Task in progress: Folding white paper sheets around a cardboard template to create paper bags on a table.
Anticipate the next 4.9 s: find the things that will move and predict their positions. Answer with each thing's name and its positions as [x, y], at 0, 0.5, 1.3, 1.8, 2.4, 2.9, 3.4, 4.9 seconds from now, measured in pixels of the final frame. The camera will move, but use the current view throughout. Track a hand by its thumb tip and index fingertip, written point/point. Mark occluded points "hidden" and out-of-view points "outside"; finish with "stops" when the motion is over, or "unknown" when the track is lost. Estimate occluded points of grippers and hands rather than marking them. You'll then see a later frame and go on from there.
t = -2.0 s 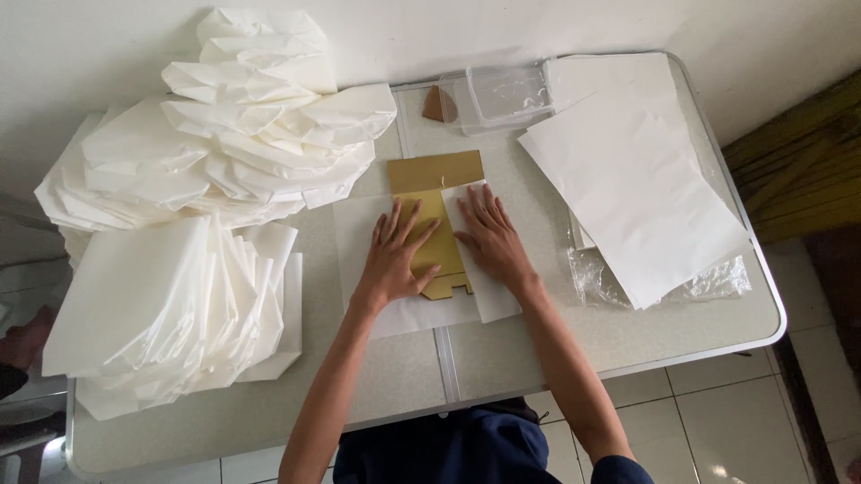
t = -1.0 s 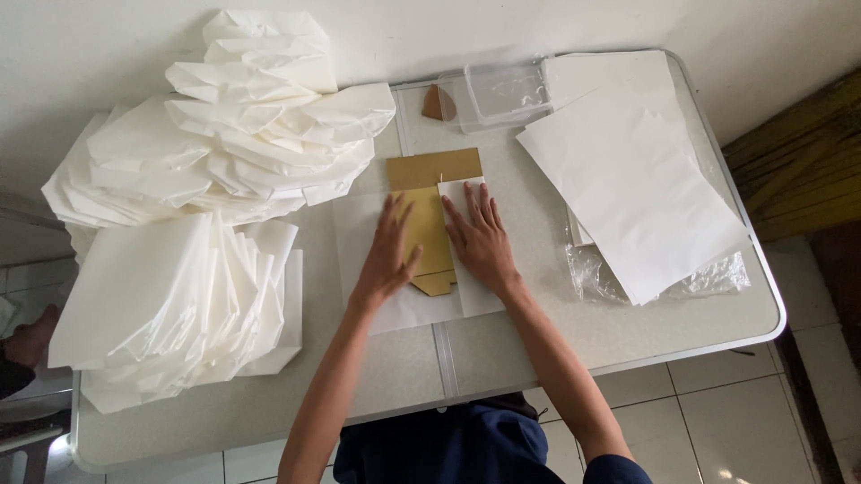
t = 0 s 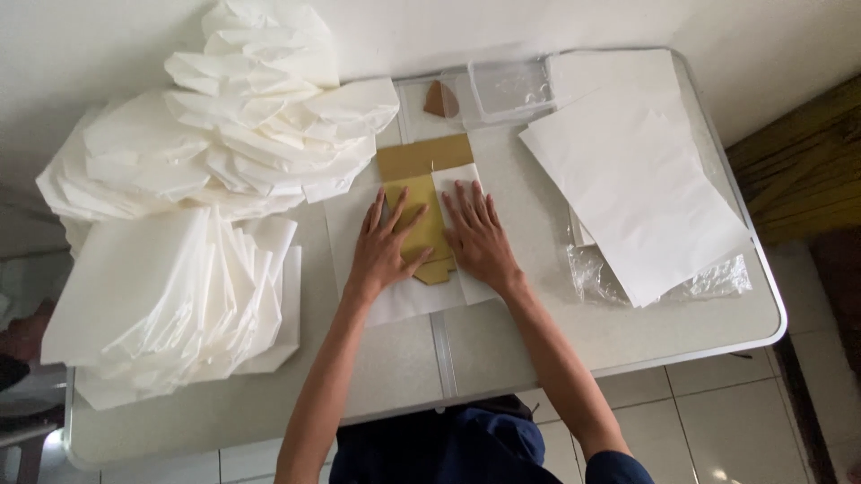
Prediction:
white paper sheet: [413, 245] [415, 245] [416, 240] [419, 241] [417, 241] [417, 242] [417, 242] [440, 239]
tan cardboard template: [424, 202] [425, 200] [427, 154] stops
left hand: [433, 250]/[427, 206] [440, 251]/[436, 209] [467, 178]/[485, 166] [481, 195]/[478, 182] [490, 213]/[482, 178] [464, 179]/[467, 156] [459, 175]/[457, 181] [466, 234]/[421, 187]
right hand: [446, 229]/[441, 195] [453, 229]/[443, 200] [451, 229]/[452, 194] [479, 194]/[489, 176] [500, 295]/[508, 246] [498, 297]/[491, 270] [445, 215]/[453, 176] [451, 210]/[444, 182]

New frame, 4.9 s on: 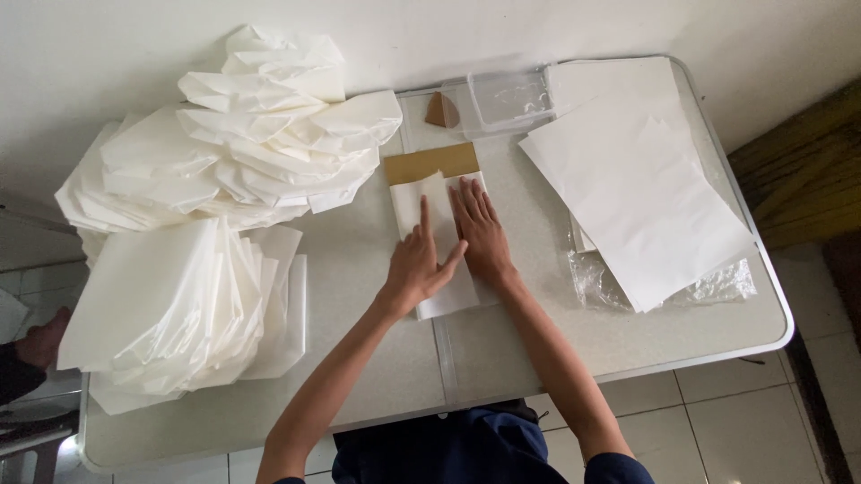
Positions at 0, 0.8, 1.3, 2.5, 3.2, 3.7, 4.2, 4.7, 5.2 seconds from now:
left hand: [468, 241]/[423, 196] [457, 257]/[446, 216] [464, 271]/[447, 218] [467, 286]/[446, 219] [437, 300]/[413, 257] [441, 363]/[420, 315] [438, 218]/[440, 179] [442, 224]/[439, 187] [443, 222]/[438, 187]

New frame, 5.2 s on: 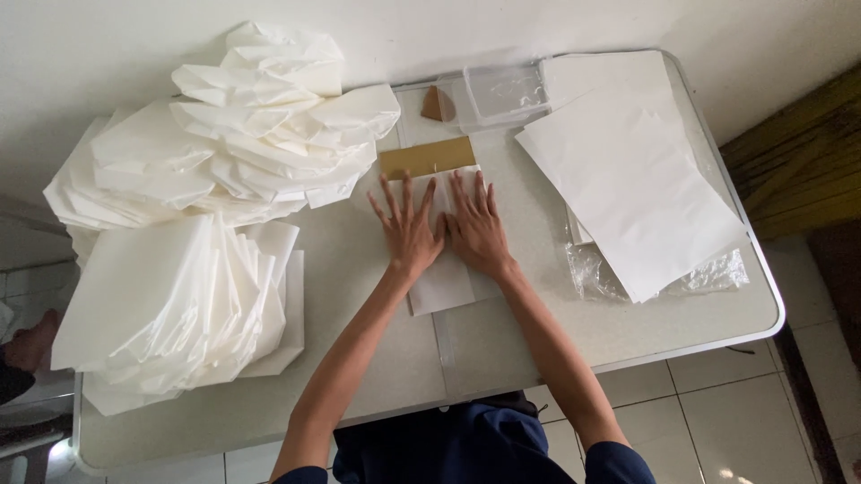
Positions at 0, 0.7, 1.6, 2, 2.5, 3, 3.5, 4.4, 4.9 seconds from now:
left hand: [441, 217]/[435, 182] [444, 211]/[436, 177] [467, 202]/[486, 180] [467, 205]/[486, 177] [467, 226]/[464, 210] [453, 317]/[434, 264] [439, 268]/[433, 262] [433, 254]/[430, 246] [436, 255]/[427, 247]
right hand: [447, 217]/[444, 179] [456, 210]/[452, 192] [485, 276]/[480, 250] [486, 312]/[482, 281] [480, 304]/[466, 264] [478, 299]/[460, 255] [464, 277]/[459, 249] [461, 254]/[458, 224] [475, 250]/[472, 237]

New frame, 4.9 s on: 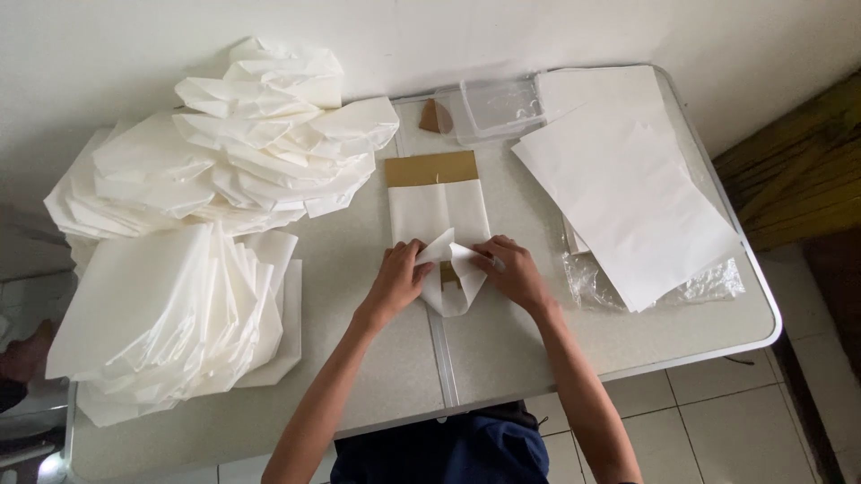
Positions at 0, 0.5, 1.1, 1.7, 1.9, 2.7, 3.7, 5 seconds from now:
left hand: [436, 264]/[427, 256] [433, 258]/[427, 230] [432, 260]/[441, 236] [431, 260]/[449, 232] [432, 262]/[458, 237] [433, 264]/[453, 232] [441, 264]/[406, 211] [423, 248]/[428, 210]
right hand: [474, 260]/[472, 247] [473, 250]/[476, 240] [475, 246]/[472, 248] [473, 250]/[466, 244] [474, 249]/[468, 240] [454, 310]/[479, 259] [455, 249]/[415, 243] [461, 239]/[459, 235]

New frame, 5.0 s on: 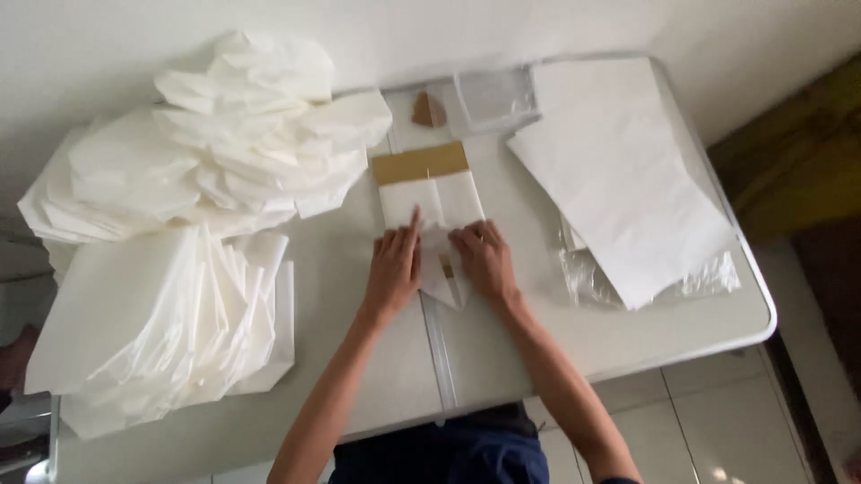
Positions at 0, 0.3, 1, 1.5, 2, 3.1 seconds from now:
left hand: [416, 247]/[421, 209] [460, 299]/[438, 233] [440, 230]/[441, 206] [434, 220]/[432, 220] [439, 230]/[439, 236] [447, 221]/[446, 222]
right hand: [455, 237]/[453, 233] [452, 235]/[449, 232] [445, 253]/[442, 247] [427, 272]/[430, 251] [418, 281]/[433, 254] [416, 289]/[430, 248]

